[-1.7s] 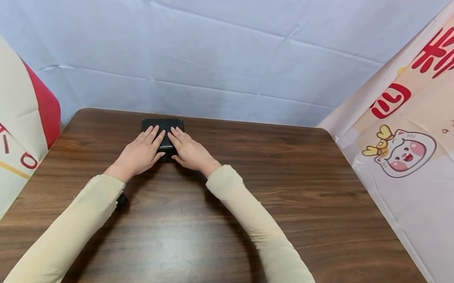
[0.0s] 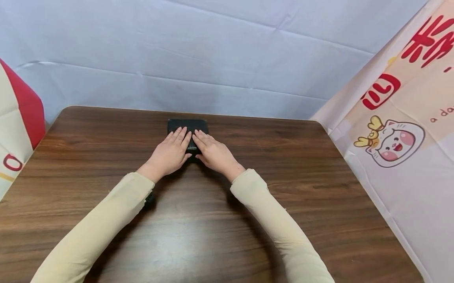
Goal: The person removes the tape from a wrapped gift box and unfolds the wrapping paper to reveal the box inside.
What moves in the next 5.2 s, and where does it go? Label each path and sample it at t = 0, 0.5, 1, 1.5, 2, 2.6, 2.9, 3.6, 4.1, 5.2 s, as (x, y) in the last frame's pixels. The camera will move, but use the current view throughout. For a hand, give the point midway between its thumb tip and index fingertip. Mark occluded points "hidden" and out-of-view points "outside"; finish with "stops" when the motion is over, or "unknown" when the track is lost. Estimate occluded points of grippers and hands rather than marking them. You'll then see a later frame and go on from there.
black paper-wrapped gift box: (187, 138) (196, 139) (205, 140) (205, 141) (204, 141) (203, 142) (203, 142) (201, 143) (202, 147) (197, 150)
right hand: (200, 146) (207, 147) (216, 150) (215, 150) unknown

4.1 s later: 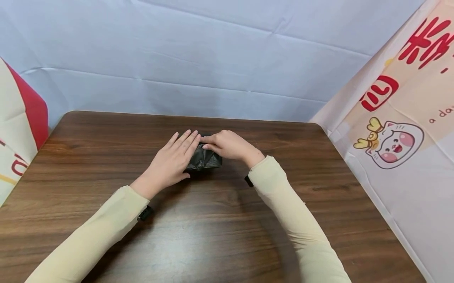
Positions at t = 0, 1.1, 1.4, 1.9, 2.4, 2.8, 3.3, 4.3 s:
black paper-wrapped gift box: (201, 152) (196, 154) (194, 159) (194, 169) (195, 169) (198, 171) (197, 165) hidden
left hand: (200, 158) (198, 148) (198, 151) (198, 152) (197, 146) (198, 148) (198, 152) unknown
right hand: (206, 144) (207, 148) (206, 151) (206, 152) (204, 146) (205, 155) (205, 151) (205, 148)

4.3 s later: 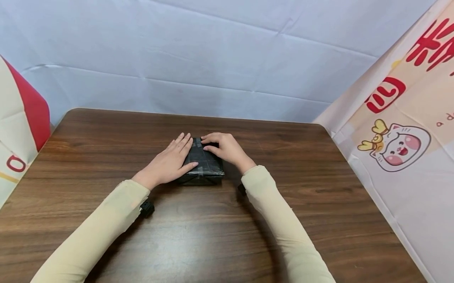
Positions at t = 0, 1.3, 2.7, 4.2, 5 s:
right hand: (208, 145) (205, 144) (205, 145) (205, 140) (206, 134)

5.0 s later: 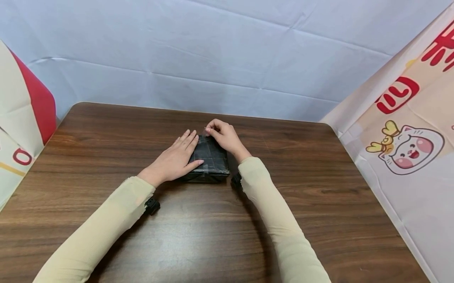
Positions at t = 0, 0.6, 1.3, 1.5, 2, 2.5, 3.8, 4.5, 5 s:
right hand: (211, 130) (211, 128) (210, 137) (209, 135) (209, 130) (209, 127) (214, 132) (212, 166) (213, 167)

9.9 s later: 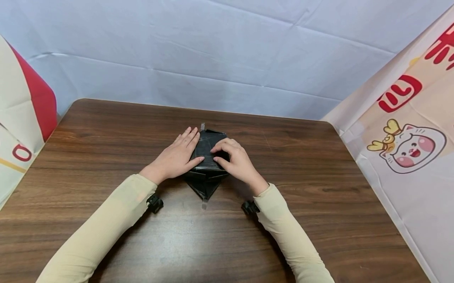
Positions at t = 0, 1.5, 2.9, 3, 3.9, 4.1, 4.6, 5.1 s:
right hand: (217, 155) (214, 150) (214, 143) (216, 144) (224, 155) (223, 154) (222, 149) (222, 150)

